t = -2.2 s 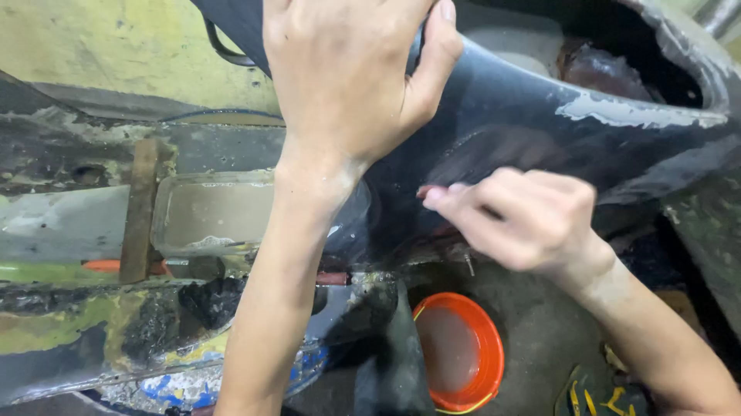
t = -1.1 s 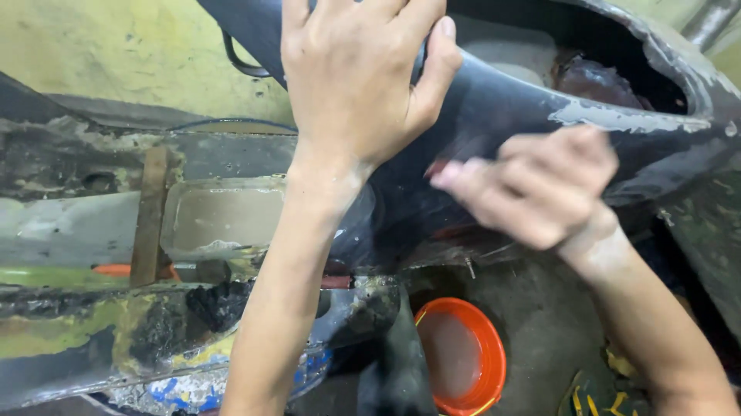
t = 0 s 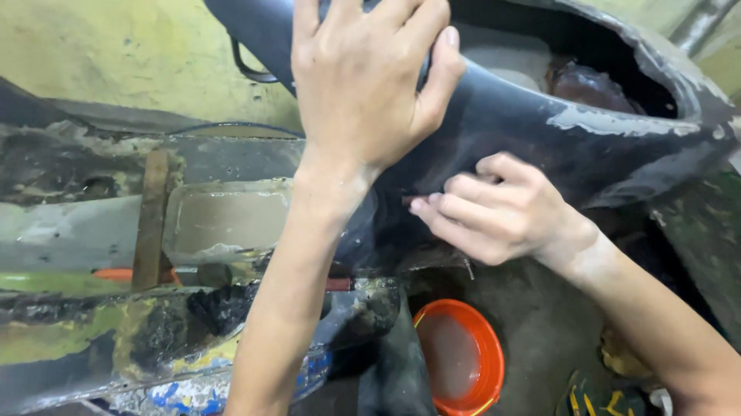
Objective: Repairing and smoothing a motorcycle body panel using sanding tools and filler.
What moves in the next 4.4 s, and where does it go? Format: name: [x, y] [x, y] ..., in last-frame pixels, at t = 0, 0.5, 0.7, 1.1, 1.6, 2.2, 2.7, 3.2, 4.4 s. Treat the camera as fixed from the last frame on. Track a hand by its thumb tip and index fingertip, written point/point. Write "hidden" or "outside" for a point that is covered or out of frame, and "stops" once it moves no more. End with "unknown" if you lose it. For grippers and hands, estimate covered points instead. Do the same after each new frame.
reddish-brown sandpaper sheet: [413, 202] [463, 161] [443, 184] [410, 205] [445, 178] [389, 214] [411, 180] [426, 114] [369, 181]
left hand: [447, 22]/[439, 10] [445, 21]/[441, 6] [449, 23]/[444, 8] [448, 16]/[443, 3] [451, 22]/[446, 8] [443, 24]/[440, 3] [439, 28]/[434, 11] outside [407, 225]/[353, 173]
right hand: [429, 170]/[446, 185] [462, 169]/[467, 188] [456, 186]/[457, 187] [431, 201]/[428, 208] [466, 170]/[463, 185] [409, 207]/[411, 221] [435, 167]/[431, 173] [433, 127]/[432, 146] [392, 173]/[370, 164]

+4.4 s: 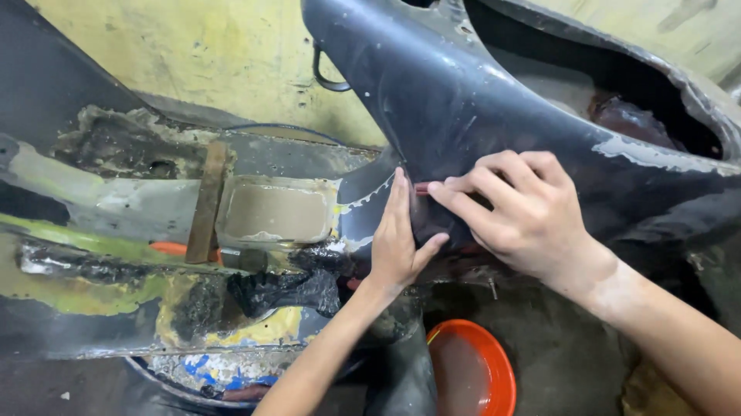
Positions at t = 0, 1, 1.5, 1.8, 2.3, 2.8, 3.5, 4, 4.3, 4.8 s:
reddish-brown sandpaper sheet: [426, 188] [283, 215] [343, 134] [374, 134] [422, 133] [439, 169] [369, 102] [404, 120] [445, 175] [408, 239]
left hand: [448, 237]/[403, 182] [412, 259]/[388, 233] [408, 256]/[385, 224] [407, 256]/[385, 223] [410, 257]/[389, 222] [432, 239]/[400, 194] [399, 252]/[373, 213] [397, 255]/[375, 218] [394, 257]/[374, 218] [427, 250]/[424, 239]
right hand: [449, 183]/[430, 174] [286, 220]/[286, 215] [354, 142]/[350, 127] unknown

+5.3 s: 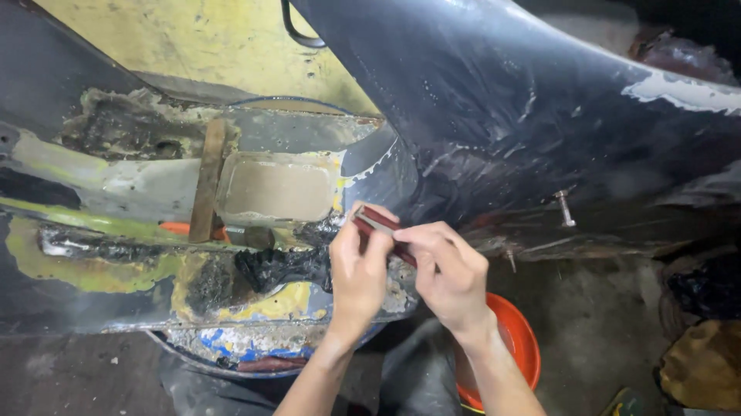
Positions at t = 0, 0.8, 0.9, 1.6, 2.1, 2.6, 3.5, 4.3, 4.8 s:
reddish-brown sandpaper sheet: [387, 231] [407, 249] [412, 251] [467, 196] [487, 170] [495, 173] [464, 136] [411, 183] [455, 192]
left hand: [393, 227]/[400, 218] [390, 260]/[386, 236] [407, 257]/[398, 251] [446, 212]/[461, 182] [468, 188]/[489, 165] [475, 206]/[489, 165] [476, 212]/[472, 171] [425, 225]/[404, 179] [442, 229]/[421, 186]
right hand: [417, 231]/[397, 241] [415, 251]/[426, 234] [418, 259]/[436, 235] [487, 216]/[506, 194] [488, 206]/[484, 174] [444, 238]/[499, 183] [397, 198]/[481, 133] [366, 226]/[441, 175] [422, 226]/[485, 180]

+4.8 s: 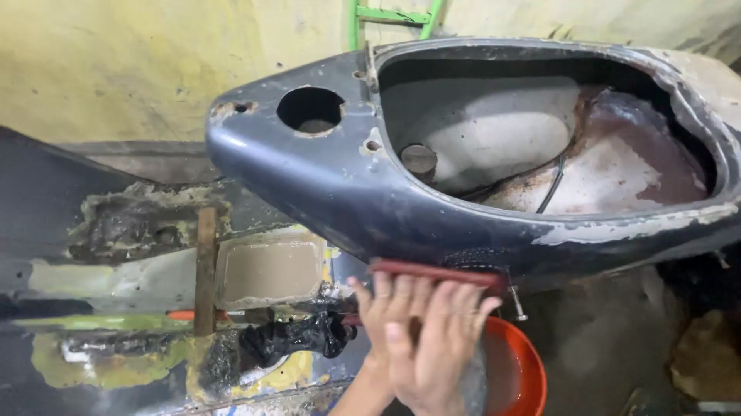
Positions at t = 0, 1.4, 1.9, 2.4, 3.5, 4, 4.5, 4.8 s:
reddish-brown sandpaper sheet: [437, 277] [466, 283] [456, 301] [457, 311] [524, 319] [505, 306] [494, 308] [492, 308]
left hand: [436, 296]/[407, 268] [455, 305]/[442, 301] [458, 335]/[453, 302] [453, 341]/[457, 317] [448, 319]/[498, 318] [540, 311]/[547, 298] [506, 337]/[503, 307] [494, 333]/[486, 308]
right hand: [402, 329]/[454, 284] [414, 326]/[479, 290] [416, 339]/[468, 308] [414, 335]/[459, 297] [495, 342]/[521, 308] [522, 320]/[587, 287] [444, 339]/[494, 300] [456, 310]/[536, 288]

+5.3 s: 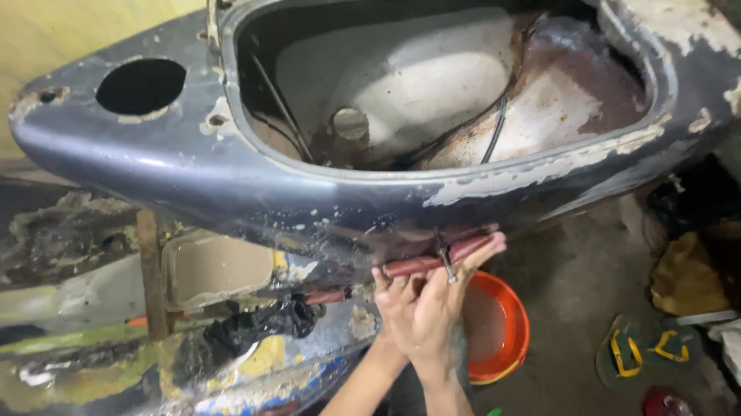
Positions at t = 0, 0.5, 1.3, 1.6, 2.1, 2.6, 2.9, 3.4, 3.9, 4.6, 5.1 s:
reddish-brown sandpaper sheet: [438, 260] [431, 261] [497, 241] [496, 233] [478, 234] [412, 236] [348, 263] [342, 258] [387, 249] [367, 254] [349, 256]
left hand: [438, 285]/[428, 273] [411, 288]/[404, 285] [472, 272]/[481, 246] [465, 274]/[478, 251] [435, 330]/[449, 262] [372, 347]/[374, 266] [311, 334]/[302, 275] [313, 283]/[302, 266] [370, 279]/[364, 252] [362, 280]/[352, 245] [346, 280]/[333, 245]
right hand: [381, 280]/[421, 256] [394, 281]/[453, 243] [491, 276]/[544, 237] [471, 280]/[497, 232] [428, 279]/[454, 234] [373, 306]/[397, 245] [323, 324]/[348, 268] [329, 310]/[346, 258] [367, 301]/[371, 260] [341, 314]/[354, 262] [312, 310]/[334, 257]

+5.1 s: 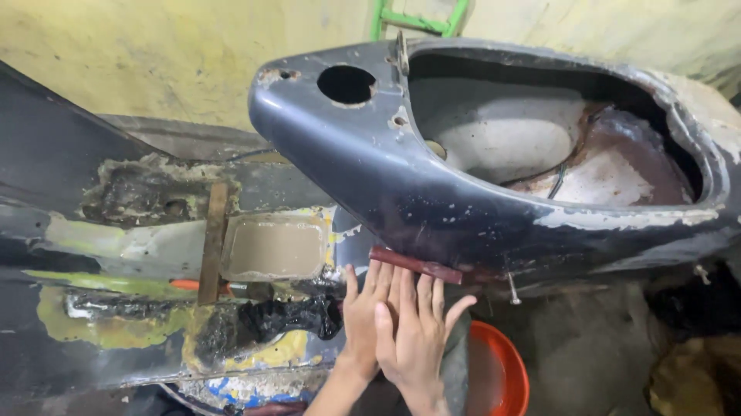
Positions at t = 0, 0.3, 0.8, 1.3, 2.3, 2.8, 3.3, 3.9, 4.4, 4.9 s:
reddish-brown sandpaper sheet: [416, 268] [426, 202] [417, 221] [453, 274] [437, 256] [413, 243] [401, 242] [290, 241] [286, 232] [289, 222]
left hand: [405, 290]/[401, 258] [409, 276]/[400, 240] [409, 253]/[398, 216] [437, 299]/[443, 270] [435, 279]/[430, 250] [416, 267]/[407, 234] [408, 266]/[397, 241] [292, 267]/[288, 242] [289, 268]/[287, 250] [289, 254]/[283, 238]
right hand: [378, 306]/[406, 265] [367, 272]/[412, 220] [363, 274]/[404, 227] [395, 301]/[429, 269] [386, 299]/[433, 259] [366, 282]/[410, 240] [350, 278]/[395, 237] [266, 277]/[285, 242] [253, 274]/[288, 239] [256, 274]/[295, 231]

